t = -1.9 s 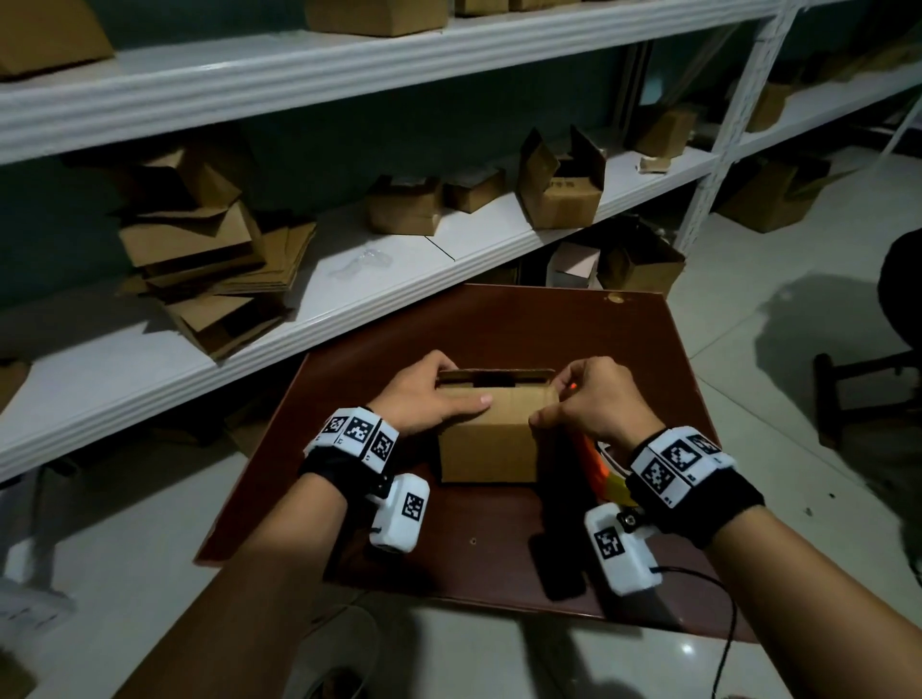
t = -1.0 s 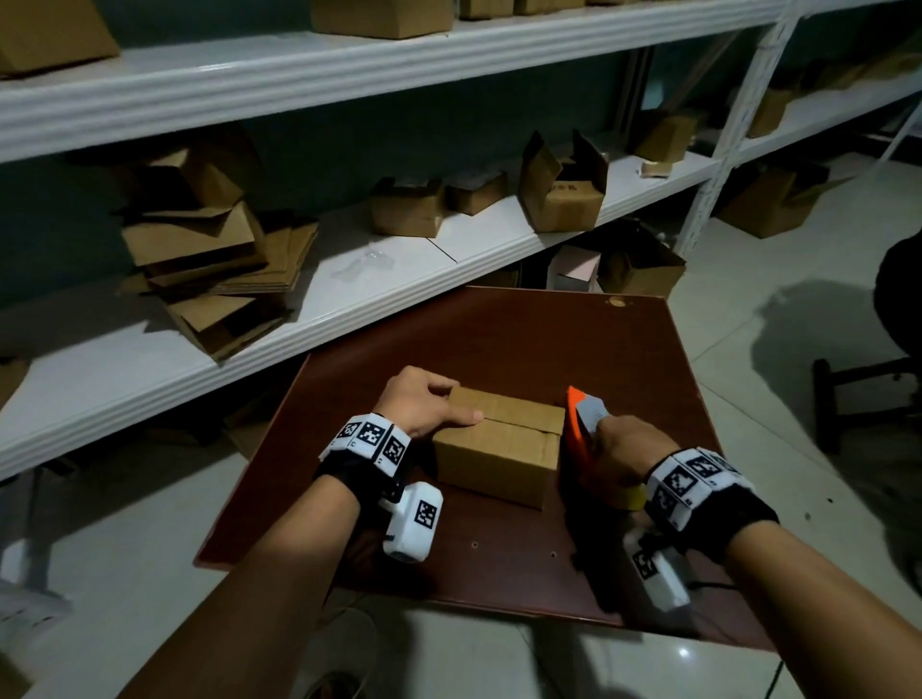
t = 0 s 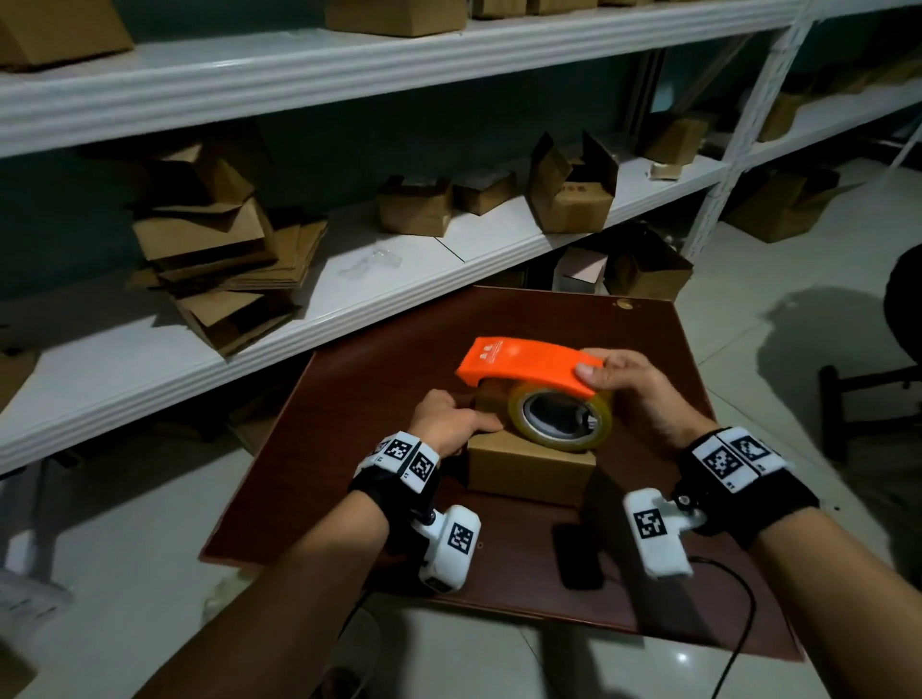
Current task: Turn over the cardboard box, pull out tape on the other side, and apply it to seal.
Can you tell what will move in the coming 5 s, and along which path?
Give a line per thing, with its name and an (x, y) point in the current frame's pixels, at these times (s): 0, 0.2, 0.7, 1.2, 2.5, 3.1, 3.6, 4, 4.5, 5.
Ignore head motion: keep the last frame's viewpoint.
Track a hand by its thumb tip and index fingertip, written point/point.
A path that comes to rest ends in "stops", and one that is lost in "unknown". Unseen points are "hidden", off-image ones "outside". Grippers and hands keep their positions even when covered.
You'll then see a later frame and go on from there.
left hand: (511, 422)/(487, 414) (506, 422)/(484, 419) (501, 426)/(490, 414) (511, 421)/(489, 410) (459, 409)/(466, 407) (438, 398)/(436, 422) (408, 409)/(407, 424) (428, 427)/(426, 444) (448, 446)/(449, 460) (452, 446)/(453, 458)
right hand: (575, 368)/(561, 377) (572, 364)/(562, 354) (559, 391)/(558, 351) (557, 417)/(569, 372) (547, 422)/(558, 380) (554, 427)/(561, 392) stops

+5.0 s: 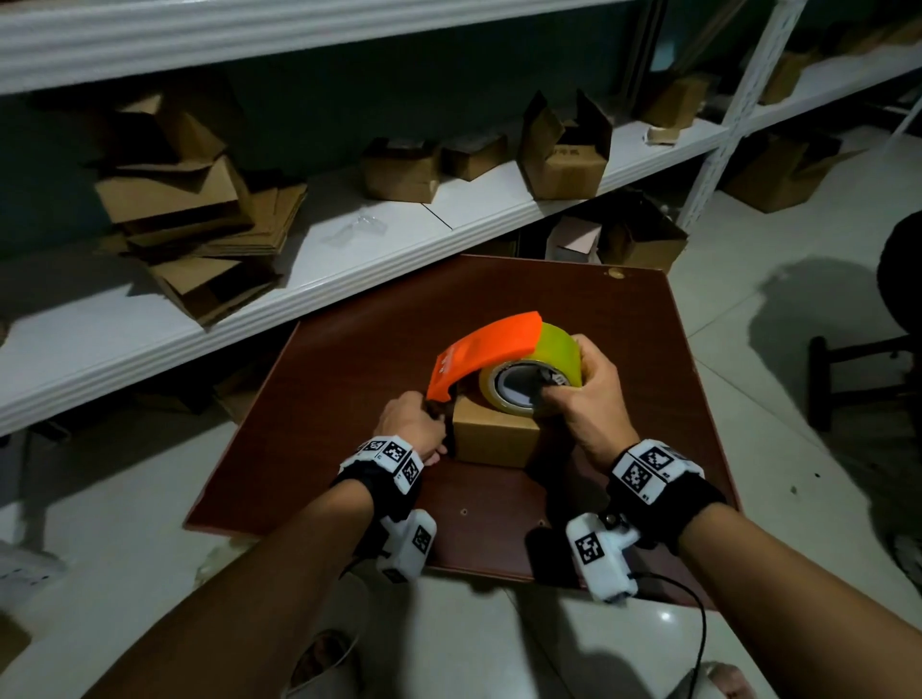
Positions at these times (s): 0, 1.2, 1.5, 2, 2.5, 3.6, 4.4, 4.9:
small brown cardboard box: (500, 431) (500, 431) (500, 431) (503, 431) (504, 431) (503, 434) (513, 434) (525, 431)
orange tape dispenser with tape roll: (510, 363) (511, 362) (511, 362) (511, 362) (511, 362) (505, 366) (516, 367) (532, 365)
left hand: (438, 416)/(439, 427) (440, 438)/(427, 411) (468, 443)/(479, 412) (512, 406)/(498, 385) (512, 410)/(491, 386) (513, 416)/(504, 409) (513, 409)/(495, 386) (513, 409)/(483, 373)
right hand: (537, 396)/(545, 360) (532, 395)/(544, 360) (533, 392)/(546, 358) (535, 392)/(545, 359) (535, 394)/(545, 359) (519, 319)/(520, 329) (506, 336)/(527, 358) (530, 339)/(576, 353)

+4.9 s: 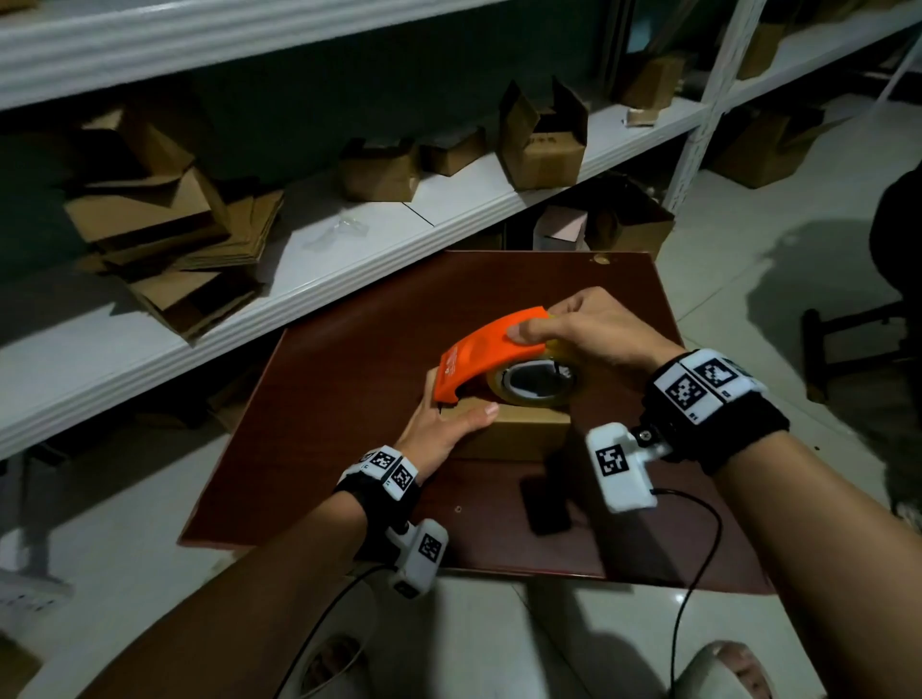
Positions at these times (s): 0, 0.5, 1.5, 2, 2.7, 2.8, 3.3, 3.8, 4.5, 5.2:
small brown cardboard box: (510, 424) (507, 412) (507, 411) (509, 411) (494, 414) (494, 414) (497, 414) (497, 414) (492, 416) (471, 420)
orange tape dispenser with tape roll: (511, 357) (571, 352) (567, 352) (568, 353) (550, 362) (551, 362) (553, 361) (553, 361) (547, 365) (524, 367)
left hand: (498, 403)/(469, 369) (500, 410)/(471, 364) (501, 405)/(469, 360) (459, 356)/(467, 363) (459, 366)/(463, 368) (447, 361)/(463, 369) (529, 426)/(500, 357) (534, 430)/(495, 357) (495, 437)/(485, 361) (482, 434)/(472, 369)
right hand: (507, 331)/(554, 342) (574, 320)/(600, 340) (544, 327)/(569, 333) (550, 327)/(577, 337) (539, 336)/(561, 347) (542, 334)/(562, 347) (544, 334)/(562, 346) (535, 344)/(563, 355) (531, 341)/(559, 359) (507, 342)/(540, 358)

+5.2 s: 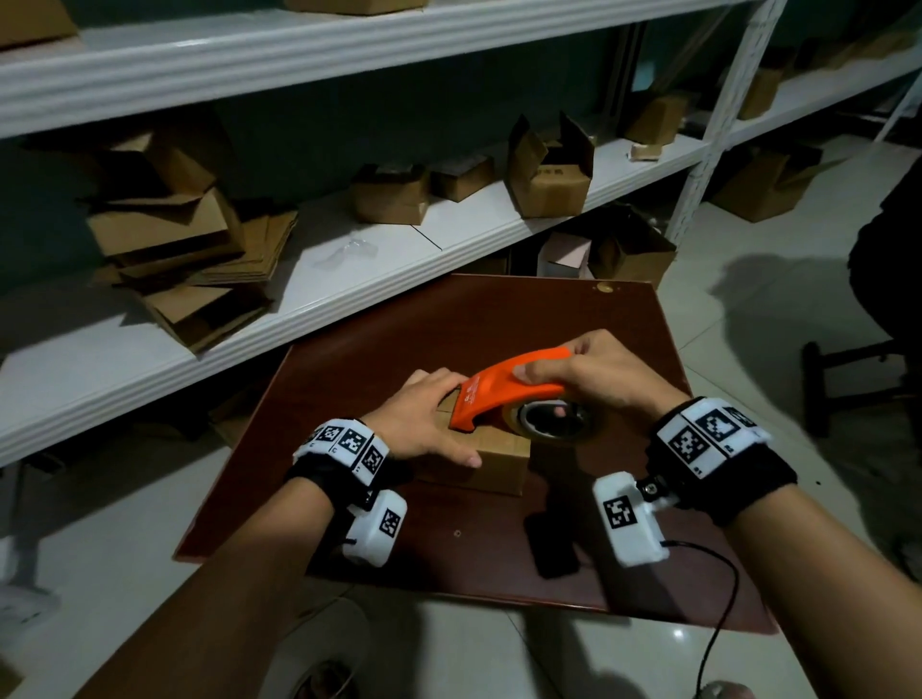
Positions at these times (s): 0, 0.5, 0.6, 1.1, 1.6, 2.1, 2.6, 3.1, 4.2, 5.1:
orange tape dispenser with tape roll: (529, 393) (530, 393) (532, 395) (537, 394) (592, 391) stops
left hand: (485, 458)/(476, 392) (504, 442)/(476, 394) (504, 442)/(475, 393) (502, 443)/(472, 397) (503, 444)/(475, 393) (503, 445)/(476, 393) (506, 444)/(477, 392) (500, 406)/(429, 378) (450, 373)/(448, 391) (482, 418)/(456, 387)
right hand: (512, 368)/(544, 386) (522, 366)/(552, 382) (524, 367)/(549, 385) (536, 373)/(555, 388) (583, 367)/(605, 381) (570, 371)/(596, 382) (561, 371)/(592, 379) stops

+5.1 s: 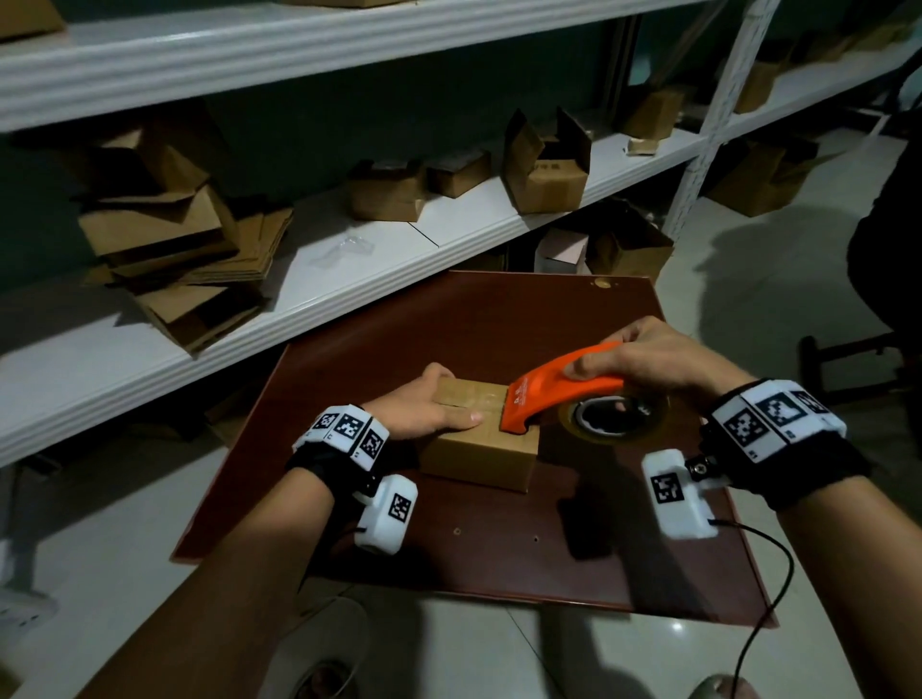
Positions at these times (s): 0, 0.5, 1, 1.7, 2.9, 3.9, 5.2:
small brown cardboard box: (481, 434) (466, 423) (420, 405) stops
orange tape dispenser with tape roll: (585, 392) (572, 396) (502, 426) (501, 428) (543, 445) (548, 461) (575, 439)
left hand: (480, 416)/(454, 384) (448, 393)/(420, 371) (416, 368)/(382, 341) (449, 371)/(403, 332) (444, 377)/(421, 331) (477, 390)/(456, 355) (488, 381)/(470, 376)
right hand: (564, 369)/(587, 380) (554, 368)/(580, 382) (490, 403)/(507, 420) (484, 407)/(513, 428) (507, 401)/(558, 407) (519, 424)/(571, 400) (554, 398)/(602, 376)

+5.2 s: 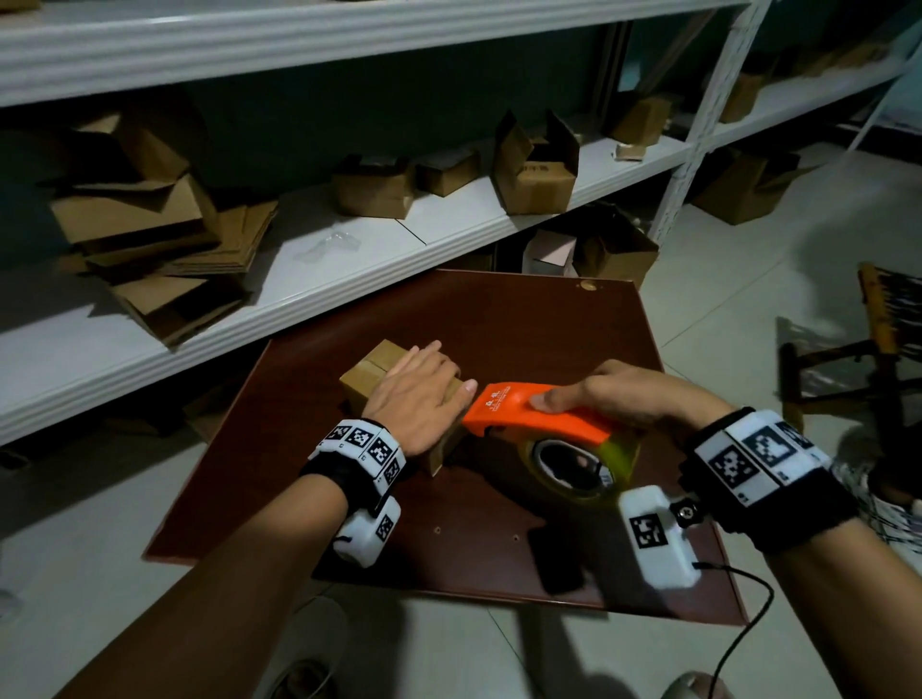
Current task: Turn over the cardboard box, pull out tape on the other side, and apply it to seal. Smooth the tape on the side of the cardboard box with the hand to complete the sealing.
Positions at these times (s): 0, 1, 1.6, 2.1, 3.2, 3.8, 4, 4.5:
orange tape dispenser with tape roll: (556, 438) (590, 446) (565, 454) (567, 457) (553, 456) (583, 452) (593, 427) (555, 431)
left hand: (471, 379)/(454, 374) (471, 377)/(457, 376) (482, 392)/(461, 367) (479, 410)/(468, 367) (481, 417)/(473, 371) (485, 393)/(467, 366) (484, 395)/(467, 368) (486, 406)/(472, 371)
right hand: (536, 397)/(584, 376) (547, 417)/(607, 397) (541, 408)/(580, 408) (542, 414)/(579, 431) (531, 413)/(570, 395) (562, 404)/(601, 400) (569, 396)/(617, 402) (539, 389)/(565, 393)

